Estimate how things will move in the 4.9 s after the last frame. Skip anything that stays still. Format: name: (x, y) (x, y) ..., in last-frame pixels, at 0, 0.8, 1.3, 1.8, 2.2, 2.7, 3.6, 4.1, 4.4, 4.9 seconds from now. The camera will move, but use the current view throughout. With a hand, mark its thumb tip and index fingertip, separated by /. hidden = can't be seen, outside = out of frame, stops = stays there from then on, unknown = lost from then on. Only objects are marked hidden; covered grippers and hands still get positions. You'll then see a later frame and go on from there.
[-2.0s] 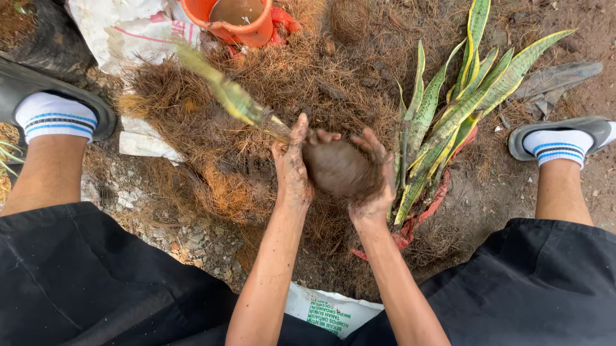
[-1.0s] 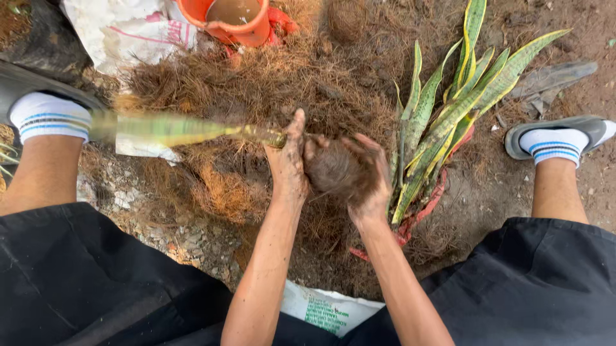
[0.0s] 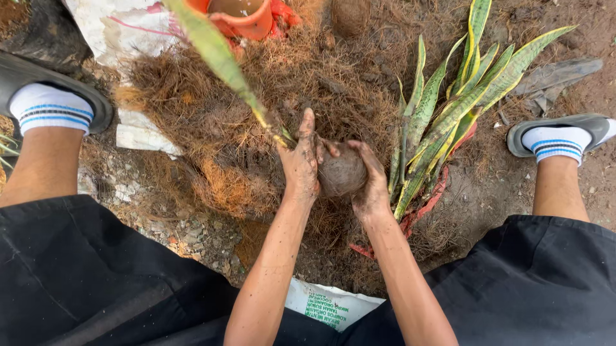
snake plant leaf with mud root ball: (338, 171) (342, 165) (335, 165) (342, 162) (337, 165) (337, 166) (341, 155) (335, 160) stops
left hand: (308, 119)/(278, 119) (318, 126)/(309, 131) (299, 117)/(308, 140) (311, 118)/(321, 137) (314, 125)/(316, 128) (316, 127)/(301, 130) (317, 122)/(311, 119) (311, 130)/(311, 126) (308, 128)/(318, 125) (305, 120)/(310, 124)
right hand: (364, 151)/(352, 151) (370, 155)/(370, 154) (372, 150)/(367, 150) (376, 149)/(374, 153) (372, 158)/(367, 139) (366, 154)/(373, 152) (369, 146)/(371, 145) (365, 154)/(365, 150) (362, 146)/(357, 143) (354, 152)/(364, 152)

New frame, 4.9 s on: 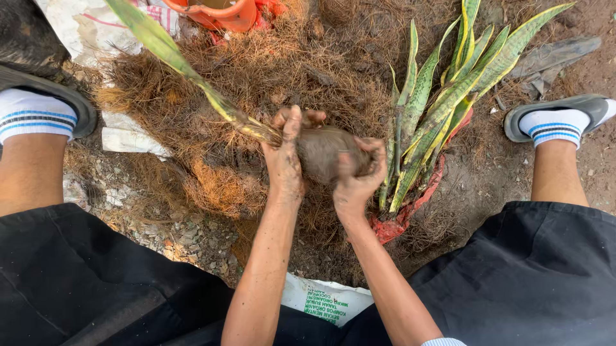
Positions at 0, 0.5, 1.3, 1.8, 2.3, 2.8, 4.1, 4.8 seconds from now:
snake plant leaf with mud root ball: (324, 154) (326, 161) (336, 162) (334, 166) (325, 168) (324, 170) (329, 165) (332, 164)
left hand: (295, 117)/(300, 120) (301, 128)/(307, 129) (283, 111)/(295, 141) (303, 117)/(292, 116) (283, 111)/(289, 115) (286, 112)/(299, 124) (293, 112)/(289, 107) (320, 118)/(321, 122)
right hand: (346, 149)/(356, 148) (358, 138)/(355, 138) (364, 144)/(353, 143) (362, 149)/(362, 148) (356, 142)/(353, 160) (349, 155)/(356, 144) (360, 142)/(357, 146) (354, 145)/(341, 148)

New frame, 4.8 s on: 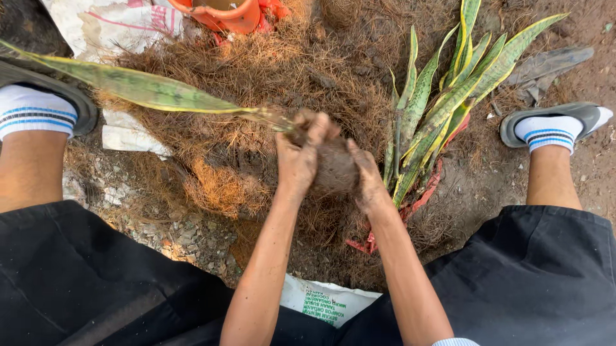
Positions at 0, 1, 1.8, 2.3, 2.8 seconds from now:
snake plant leaf with mud root ball: (331, 165) (323, 153) (324, 168) (329, 170) (331, 173)
left hand: (319, 120)/(320, 124) (298, 117)/(308, 127) (274, 115)/(281, 113) (277, 114)/(289, 149) (296, 122)/(302, 146)
right hand: (352, 147)/(340, 150) (362, 157)/(353, 152) (348, 146)/(353, 156) (345, 149)/(353, 151) (346, 154)/(357, 156)

